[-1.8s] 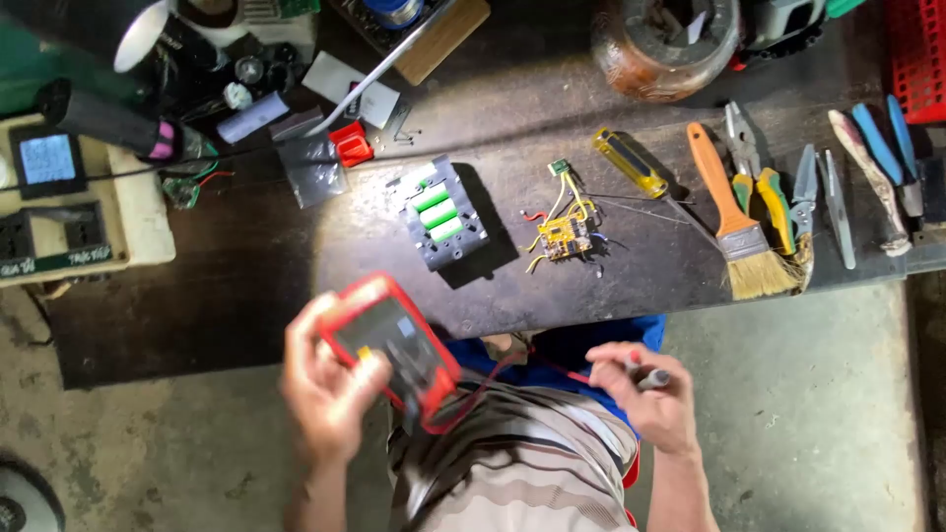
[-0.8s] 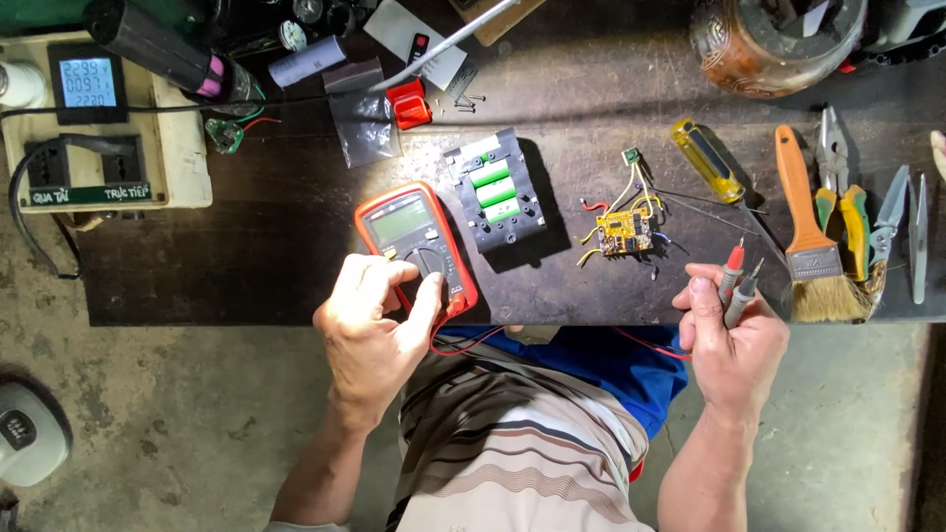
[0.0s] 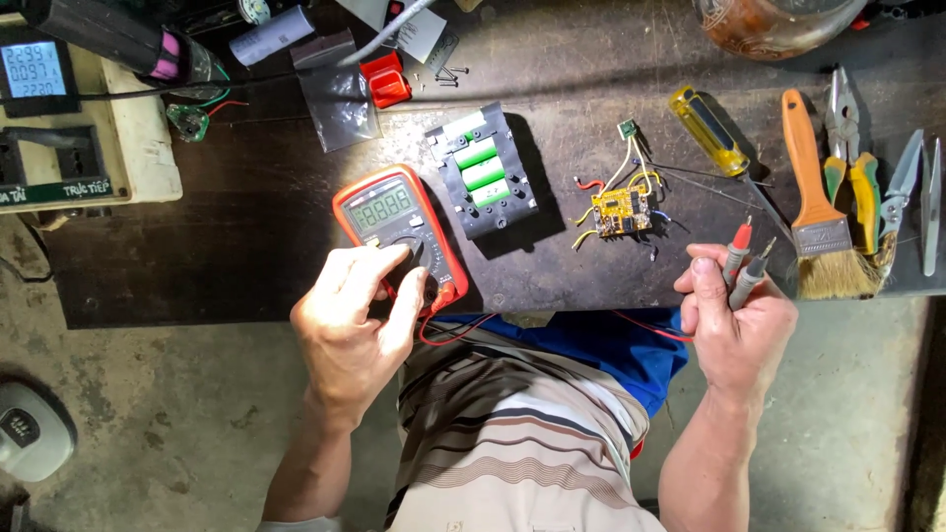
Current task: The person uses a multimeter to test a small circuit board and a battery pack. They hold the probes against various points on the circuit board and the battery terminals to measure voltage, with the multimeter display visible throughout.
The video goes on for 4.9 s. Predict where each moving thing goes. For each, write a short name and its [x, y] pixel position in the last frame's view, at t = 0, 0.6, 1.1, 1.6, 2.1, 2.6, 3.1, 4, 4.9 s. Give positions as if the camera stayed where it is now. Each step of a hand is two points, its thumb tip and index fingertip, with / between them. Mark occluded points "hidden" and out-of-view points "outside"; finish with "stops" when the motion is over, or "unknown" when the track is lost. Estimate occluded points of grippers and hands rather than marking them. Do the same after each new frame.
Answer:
red-tipped test probe: [733, 260] [736, 260] [738, 261] [739, 264] [739, 263] [738, 265] [737, 262] [616, 325] [493, 433]
black-tipped test probe: [746, 281] [752, 281] [754, 283] [755, 284] [755, 283] [753, 286] [750, 284] [660, 367] [729, 328]
left hand: [417, 268]/[403, 253] [410, 261]/[401, 249] [391, 261]/[409, 246] [408, 245]/[388, 242] [406, 245]/[367, 274] [363, 271]/[364, 253] [361, 272]/[363, 249] [603, 366]/[610, 344] [537, 383]/[545, 360]
right hand: [705, 258]/[690, 255] [706, 256]/[691, 256] [707, 255]/[692, 258] [706, 254]/[694, 254] [706, 254]/[694, 255] [704, 255]/[693, 256] [705, 253]/[692, 255] [631, 364]/[617, 324] [745, 329]/[792, 255]

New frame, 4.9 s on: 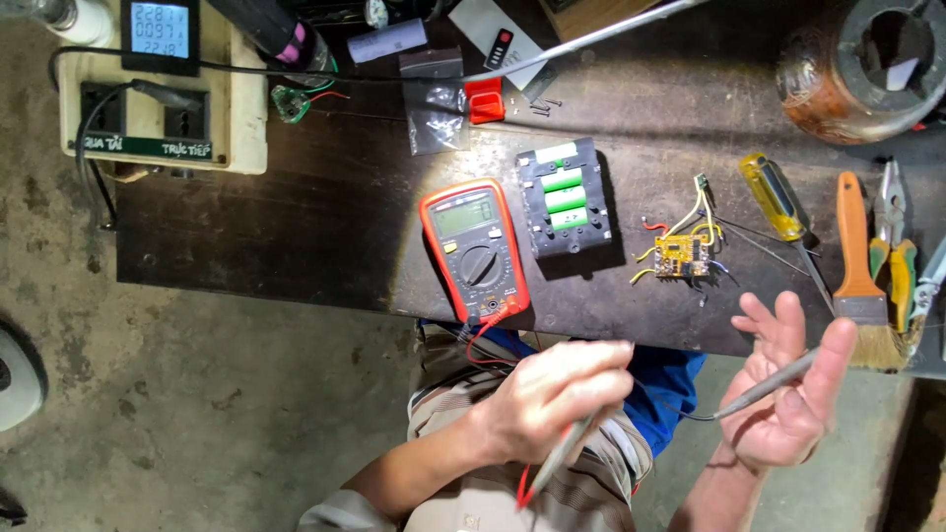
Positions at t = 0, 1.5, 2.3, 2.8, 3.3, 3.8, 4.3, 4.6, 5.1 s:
red-tipped test probe: [562, 448] [380, 394] [475, 328] [447, 332] [446, 336] [454, 329] [452, 325] [453, 330] [459, 328]
black-tipped test probe: [772, 383] [766, 363] [755, 357] stops
left hand: [609, 407]/[621, 386] [402, 385]/[423, 330] [478, 331]/[446, 315] [447, 324]/[422, 325] [444, 327]/[420, 324] [457, 318]/[440, 300] [464, 307]/[438, 293] [464, 312]/[444, 291] [471, 309]/[453, 286]
right hand: [786, 386]/[844, 324] [743, 336]/[842, 312] [737, 330]/[829, 306] stops

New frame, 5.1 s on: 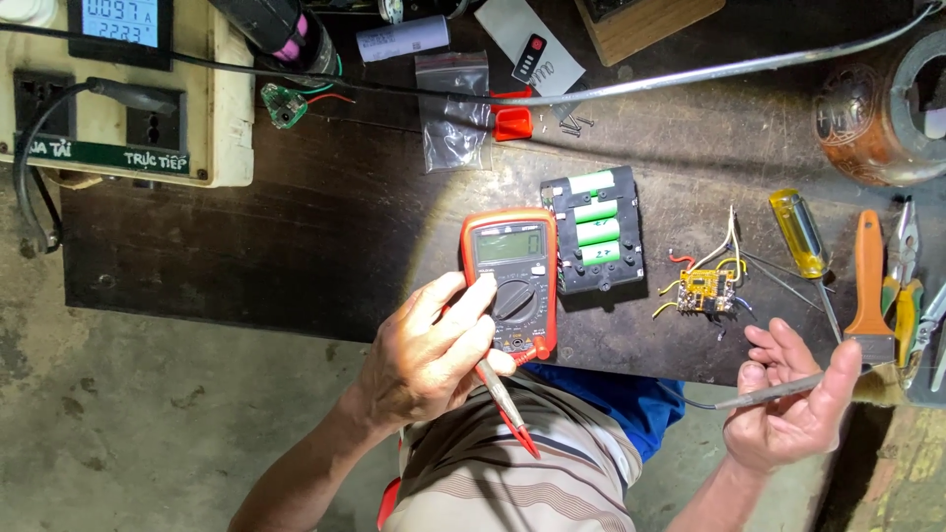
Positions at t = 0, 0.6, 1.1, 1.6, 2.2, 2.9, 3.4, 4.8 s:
red-tipped test probe: [492, 384] [477, 377] [482, 370] [480, 380] [485, 385] [484, 386] [482, 369] [458, 285]
black-tipped test probe: [776, 392] [771, 391] [769, 390] [770, 390] [771, 392] [802, 392] [803, 398] [811, 394]
left hand: [509, 367]/[480, 331] [501, 366]/[478, 337] [500, 357]/[477, 333] [505, 366]/[481, 337] [506, 371]/[480, 348] [507, 372]/[478, 350] [503, 351]/[482, 340] [487, 283]/[474, 220]
right hand: [757, 362]/[857, 346] [755, 359]/[853, 348] [754, 358]/[852, 349] [755, 359]/[853, 347] [755, 361]/[852, 349] [818, 408]/[793, 350] [803, 394]/[789, 353] [803, 393]/[811, 359]

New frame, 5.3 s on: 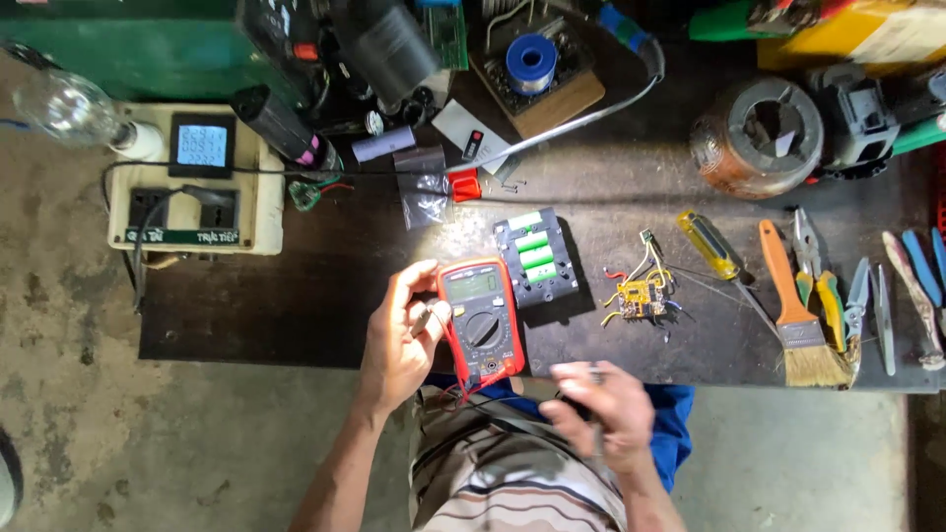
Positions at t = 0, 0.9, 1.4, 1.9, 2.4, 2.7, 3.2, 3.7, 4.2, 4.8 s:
red-tipped test probe: [429, 313] [434, 336] [423, 327] [430, 328] [422, 331] [424, 337] [424, 326] [421, 340] [423, 332] [413, 343]
black-tipped test probe: [597, 414] [552, 388] stops
left hand: [443, 306]/[436, 268] [461, 327]/[438, 263] [456, 313]/[434, 257] [460, 317]/[434, 263] [459, 322]/[437, 266] [460, 327]/[437, 267] [454, 319]/[435, 265] stops
right hand: [551, 404]/[569, 386] [525, 368]/[529, 369] stops

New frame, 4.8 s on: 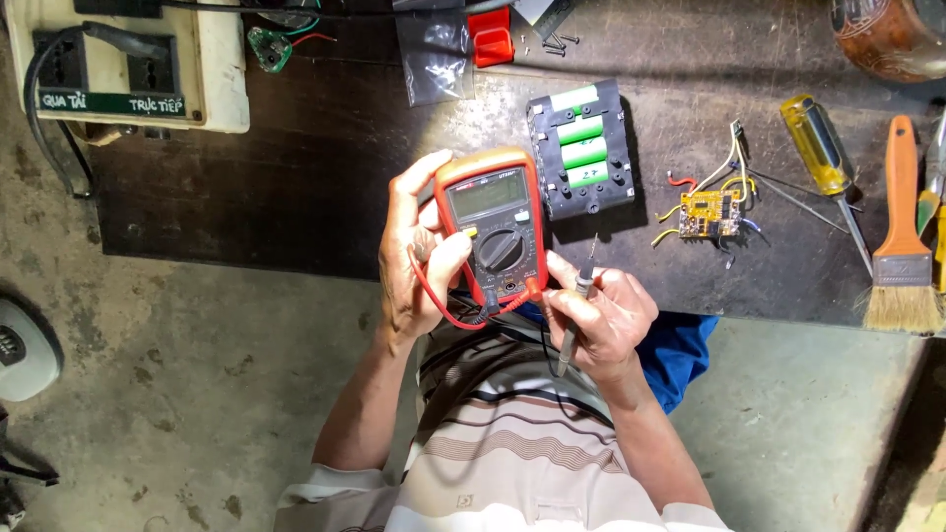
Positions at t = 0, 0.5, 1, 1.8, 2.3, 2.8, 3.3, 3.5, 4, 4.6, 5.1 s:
red-tipped test probe: [412, 259] [421, 266] [422, 252] [430, 253] [430, 253] [413, 261] [400, 228] [406, 225] [369, 314] [654, 364] [701, 330]
black-tipped test probe: [575, 315] [620, 322] [539, 300] [598, 320] [592, 313] [590, 315] [585, 311] [587, 310] [610, 321] [819, 323] [795, 335]
left hand: [458, 236]/[440, 157] [468, 245]/[442, 157] [469, 243]/[446, 156] [473, 241]/[444, 161] [473, 242]/[444, 163] [467, 242]/[447, 159] [448, 220]/[448, 155] [451, 216]/[454, 153] [396, 267]/[394, 199] [684, 335]/[704, 307] [736, 297]/[736, 283]
right hand: [544, 294]/[548, 298] [560, 302]/[578, 312] [502, 277]/[501, 282] [520, 326]/[570, 310] [533, 304]/[564, 307] [536, 300]/[564, 307] [531, 293]/[559, 303] [534, 294]/[562, 305] [554, 311]/[583, 311] [829, 328]/[784, 287] [755, 296]/[758, 289]

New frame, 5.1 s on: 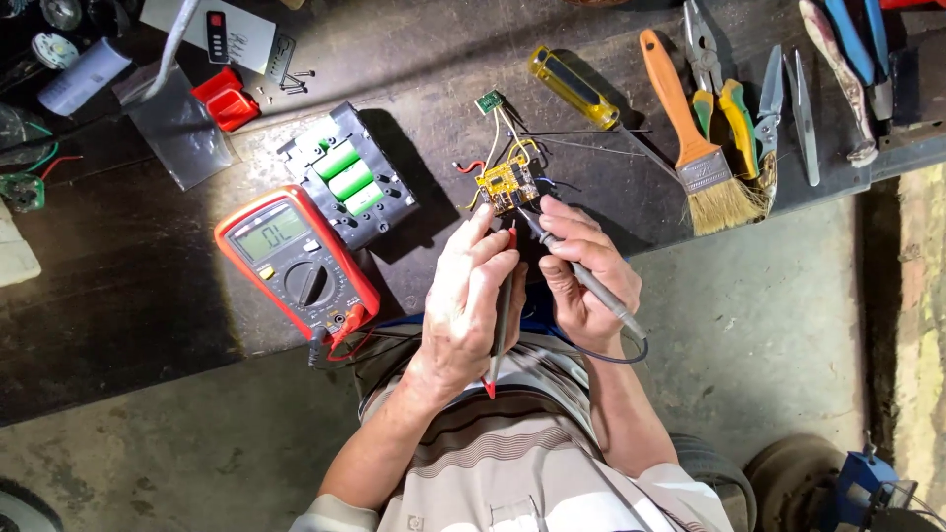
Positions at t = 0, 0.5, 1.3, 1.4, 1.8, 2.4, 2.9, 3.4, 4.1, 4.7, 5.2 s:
red-tipped test probe: [501, 307] [508, 298] [517, 288] [518, 287] [518, 287] [525, 288] [526, 289] [525, 287] [498, 316] [451, 251] [451, 235]
black-tipped test probe: [588, 279] [585, 278] [569, 287] [567, 285] [559, 286] [563, 285] [562, 283] [562, 282] [594, 285] [599, 283] [592, 289]
small yellow circuit board with wires: [508, 185] [508, 185] [508, 184] [508, 182] [508, 183] [508, 182] [506, 183] [508, 181] [512, 205] stops
left hand: [523, 264]/[515, 252] [526, 254]/[516, 243] [525, 254]/[517, 237] [526, 256]/[516, 236] [514, 257]/[517, 238] [512, 252]/[522, 236] [513, 249]/[522, 236] [514, 246]/[520, 236] [523, 273]/[512, 267] [502, 236]/[496, 216] [501, 224]/[498, 210]
right hand: [540, 256]/[548, 246] [542, 260]/[547, 251] [525, 264]/[532, 255] [523, 264]/[529, 255] [522, 258]/[523, 257] [520, 250]/[522, 252] [519, 254]/[523, 254] [523, 259]/[522, 252] [567, 277]/[569, 259] [551, 265]/[559, 253] [539, 265]/[551, 254]

